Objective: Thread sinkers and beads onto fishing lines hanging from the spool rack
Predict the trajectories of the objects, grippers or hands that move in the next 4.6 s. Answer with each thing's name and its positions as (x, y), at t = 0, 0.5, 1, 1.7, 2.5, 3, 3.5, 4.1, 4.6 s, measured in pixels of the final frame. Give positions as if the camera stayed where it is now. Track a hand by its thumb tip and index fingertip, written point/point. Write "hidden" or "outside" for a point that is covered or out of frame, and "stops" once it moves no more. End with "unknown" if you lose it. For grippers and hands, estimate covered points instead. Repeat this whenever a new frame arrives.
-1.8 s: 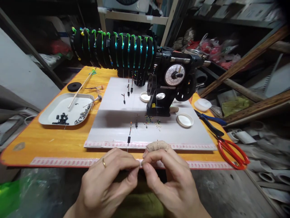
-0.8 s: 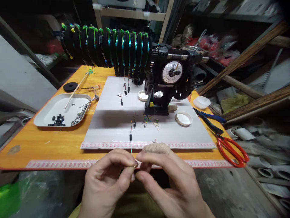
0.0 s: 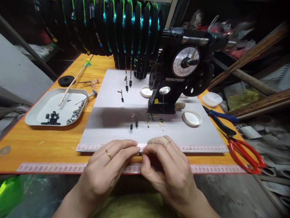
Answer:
fishing line with black sinker and beads: (131, 128) (135, 125) (137, 124) (133, 124) (134, 124) (134, 124) (141, 142) (140, 148) (137, 164)
left hand: (126, 155)/(139, 150) (131, 152)/(140, 142) (125, 147)/(131, 149) (125, 145)/(129, 150) (125, 143)/(129, 150) (124, 145)/(128, 151) (128, 181)/(147, 168) (149, 161)/(155, 173) (165, 201)/(163, 209)
right hand: (148, 151)/(144, 155) (150, 151)/(148, 156) (146, 147)/(144, 151) (149, 147)/(148, 151) (154, 147)/(151, 150) (154, 148)/(151, 150) (151, 182)/(155, 187) outside/(159, 215) outside/(159, 215)

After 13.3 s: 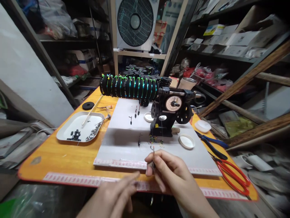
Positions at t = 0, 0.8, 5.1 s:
right hand: (151, 155)/(146, 164) (156, 158)/(150, 162) (123, 169)/(117, 172)

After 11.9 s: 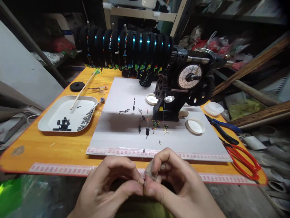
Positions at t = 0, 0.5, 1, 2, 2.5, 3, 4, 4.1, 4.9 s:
fishing line with black sinker and beads: (147, 132) (134, 131) (141, 131) (139, 130) (142, 124) (153, 131) (131, 133) (132, 133) (135, 133)
left hand: (140, 182)/(134, 170) (141, 186)/(135, 168) (141, 189)/(137, 172) (143, 194)/(156, 185) (135, 167)/(143, 160) (156, 170)/(179, 157) (131, 157)/(139, 165) (131, 157)/(139, 165) (139, 152)/(152, 156)
right hand: (142, 186)/(154, 176) (142, 185)/(154, 177) (138, 189)/(154, 176) (138, 185)/(154, 172) (159, 170)/(162, 169) (179, 174)/(190, 186) (167, 165)/(159, 174) (166, 163)/(159, 175) (167, 162)/(158, 173)

